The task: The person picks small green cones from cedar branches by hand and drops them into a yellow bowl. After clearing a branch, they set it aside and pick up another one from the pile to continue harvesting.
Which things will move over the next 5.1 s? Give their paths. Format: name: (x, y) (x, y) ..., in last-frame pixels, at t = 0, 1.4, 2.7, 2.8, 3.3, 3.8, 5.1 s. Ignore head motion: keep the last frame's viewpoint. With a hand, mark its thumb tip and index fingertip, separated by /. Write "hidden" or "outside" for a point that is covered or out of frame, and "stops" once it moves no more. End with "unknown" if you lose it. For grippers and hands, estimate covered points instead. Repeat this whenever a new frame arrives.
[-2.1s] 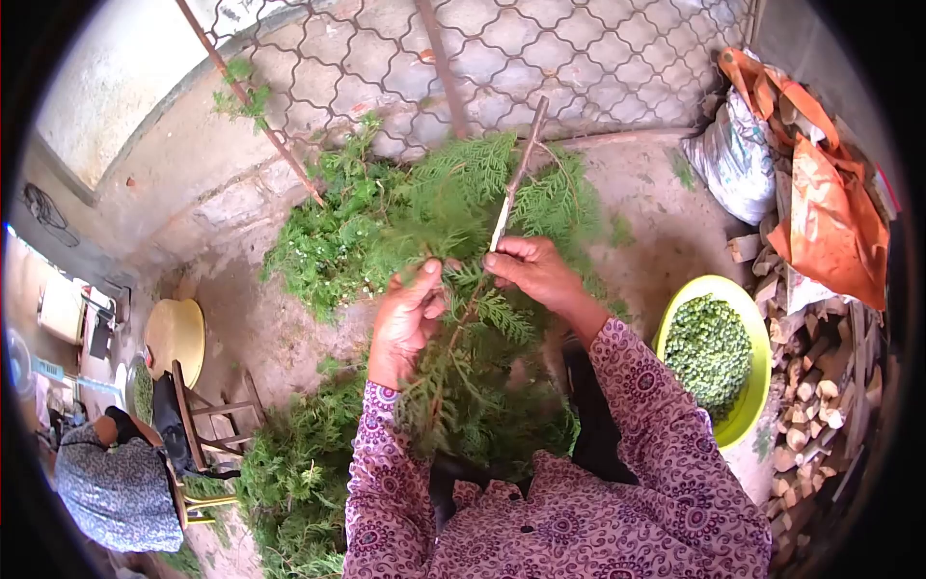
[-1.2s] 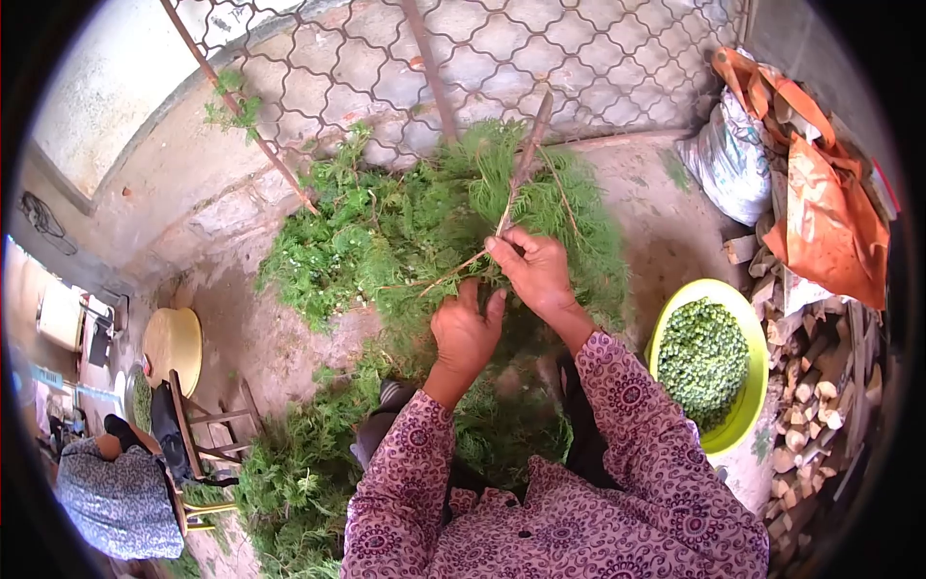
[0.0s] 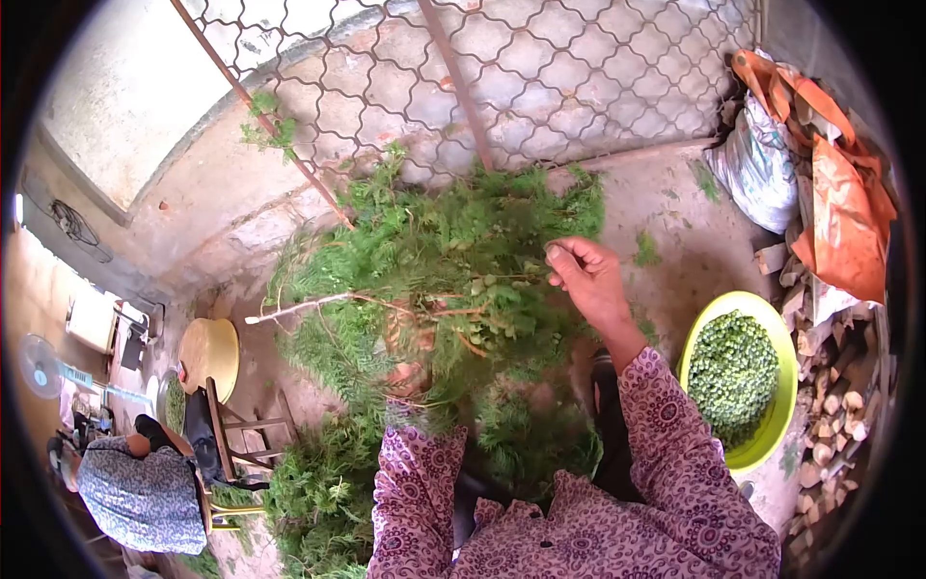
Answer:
right hand: (553, 251)/(548, 253) (505, 319)/(512, 303) (534, 284)/(528, 293) (533, 284)/(527, 294) (507, 335)/(507, 315) (514, 346)/(511, 334) (511, 323)/(512, 314)

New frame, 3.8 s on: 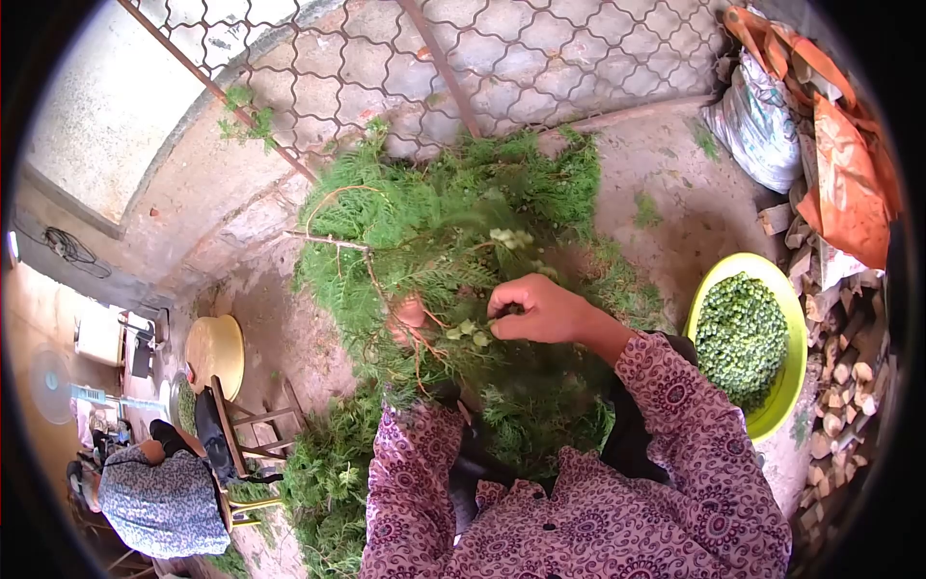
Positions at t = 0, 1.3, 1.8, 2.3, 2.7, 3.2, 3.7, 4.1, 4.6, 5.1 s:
cedar branch with small green cones: hidden (421, 270) (406, 281) (420, 277) (423, 277) (421, 277) (432, 269) (411, 268) (371, 291) (404, 272)
right hand: (502, 324)/(499, 310) (499, 297)/(499, 288) (503, 281)/(498, 279) (487, 310)/(495, 294) (496, 311)/(510, 314) (482, 299)/(486, 291) (493, 305)/(505, 292) (521, 297)/(517, 290) (770, 325)/(784, 305) (563, 306)/(561, 270)

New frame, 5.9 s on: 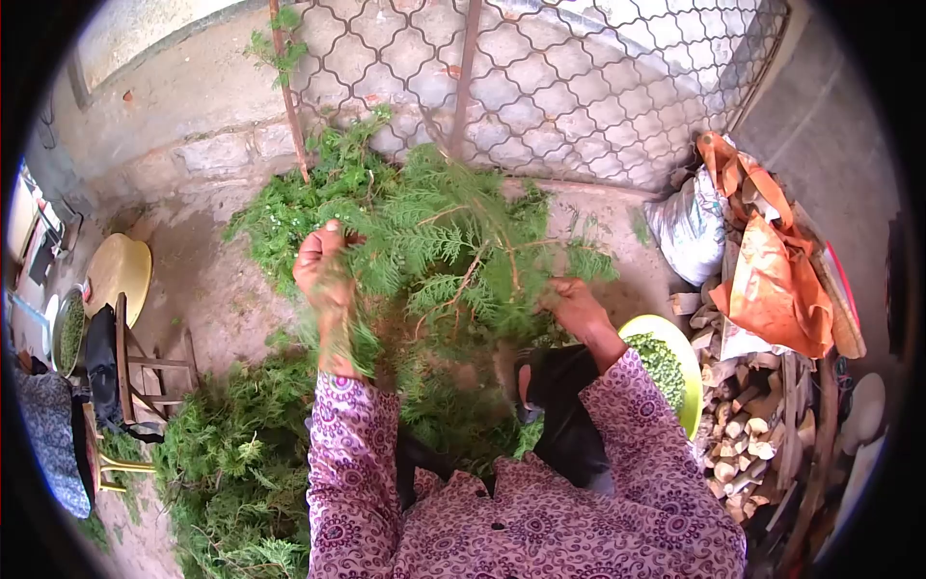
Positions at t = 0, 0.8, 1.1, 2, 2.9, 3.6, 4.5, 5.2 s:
cedar branch with small green cones: (460, 253) (462, 219) (450, 229) (420, 219) (452, 222) (430, 218) (399, 229) (395, 232)
left hand: (338, 233)/(342, 227) (504, 285)/(512, 289) (498, 278)/(508, 275) (483, 244)/(485, 246) (499, 251)/(496, 252) (479, 248)/(472, 244) (451, 249)/(445, 246) (441, 246)/(443, 243)
right hand: (536, 295)/(535, 304) (506, 258)/(500, 266) (489, 259)/(487, 271) (485, 274)/(498, 244) (535, 256)/(528, 253) (503, 256)/(514, 258) (480, 273)/(492, 255) (527, 242)/(517, 241)

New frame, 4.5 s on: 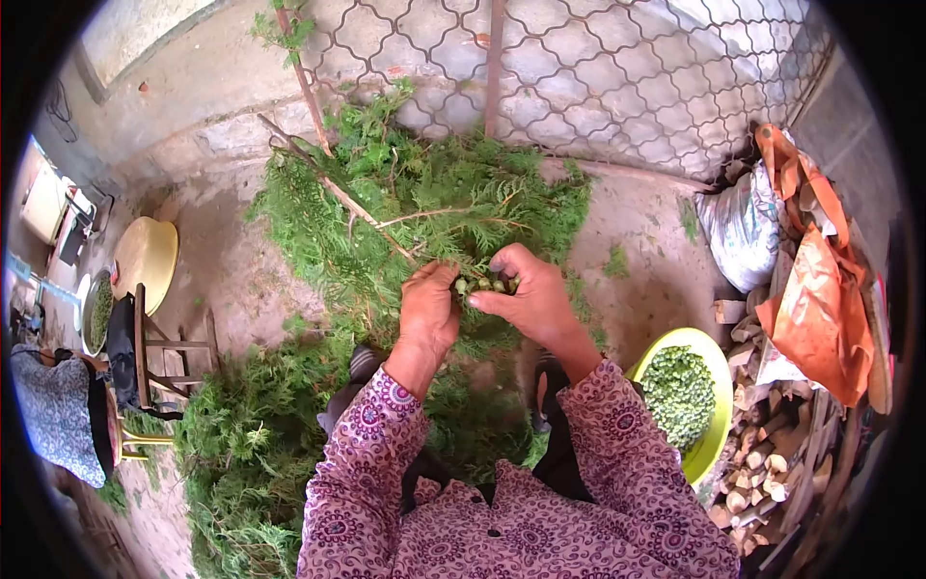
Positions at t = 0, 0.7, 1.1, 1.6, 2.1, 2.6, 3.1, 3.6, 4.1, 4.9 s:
cedar branch with small green cones: (394, 234) (388, 239) (390, 234) (387, 246) (381, 231) (416, 223) (455, 238) (485, 229) (514, 222) (506, 235)
left hand: (453, 261)/(449, 253) (441, 257)/(445, 251) (444, 260)/(444, 253) (449, 262)/(450, 256) (441, 253)/(439, 254) (465, 263)/(467, 255) (516, 292)/(522, 296) (443, 264)/(416, 242) (461, 277)/(440, 240) (512, 316)/(503, 312)
right hand: (479, 297)/(497, 275) (532, 273)/(521, 270) (467, 303)/(477, 285) (472, 291)/(477, 286) (693, 317)/(697, 308) (667, 303)/(675, 288) (514, 267)/(514, 249) (565, 252)/(556, 238) (589, 250)/(581, 234) (596, 234)/(592, 218)

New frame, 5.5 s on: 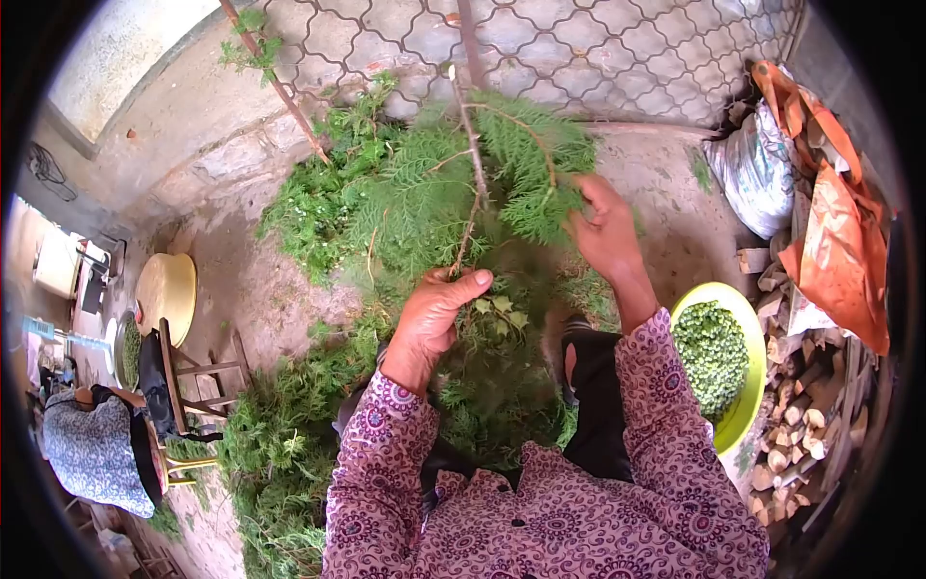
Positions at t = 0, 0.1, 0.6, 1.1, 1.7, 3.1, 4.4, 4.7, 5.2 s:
cedar branch with small green cones: (466, 217) (451, 216) (436, 199) (425, 200) (401, 209) (414, 221) (465, 239) (484, 230) (435, 239)
left hand: (488, 273)/(483, 267) (475, 263)/(477, 258) (469, 258)/(464, 260) (447, 250)/(452, 250) (436, 247)/(436, 250) (444, 256)/(448, 258) (505, 323)/(496, 331) (465, 291)/(469, 288) (489, 307)/(476, 271)
right hand: (567, 204)/(569, 181) (548, 222)/(550, 197) (490, 296)/(496, 271) (514, 265)/(511, 254) (479, 291)/(481, 270) (663, 274)/(665, 258) (491, 272)/(508, 232) (514, 252)/(517, 229) (447, 299)/(457, 252)

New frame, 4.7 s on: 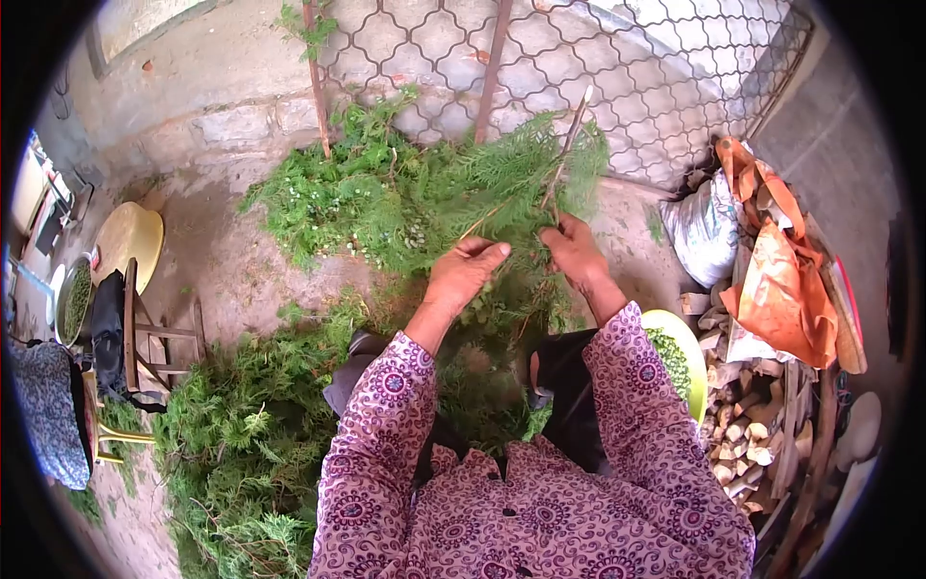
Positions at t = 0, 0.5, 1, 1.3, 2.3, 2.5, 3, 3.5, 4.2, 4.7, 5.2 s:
cedar branch with small green cones: (524, 210) (492, 206) (422, 231) (414, 243) (443, 205) (463, 195) (463, 218) (503, 202) (499, 188) (497, 192) (488, 202)
left hand: (509, 249)/(503, 254) (515, 273)/(501, 248) (458, 238)/(478, 251) (476, 190)/(495, 208) (426, 183)/(474, 177) (465, 193)/(507, 172) (492, 220)/(501, 212) (500, 185)/(521, 190) (487, 165)/(522, 171) (517, 191)/(524, 178) (506, 189)/(521, 177)
right hand: (542, 230)/(540, 219) (516, 238)/(518, 213) (468, 274)/(473, 227) (461, 368)/(462, 305) (599, 225)/(595, 197) (540, 225)/(549, 200) (550, 219)/(558, 203) (584, 210)/(582, 207) (524, 235)/(533, 217) (514, 240)/(526, 224) (524, 233)/(525, 234)

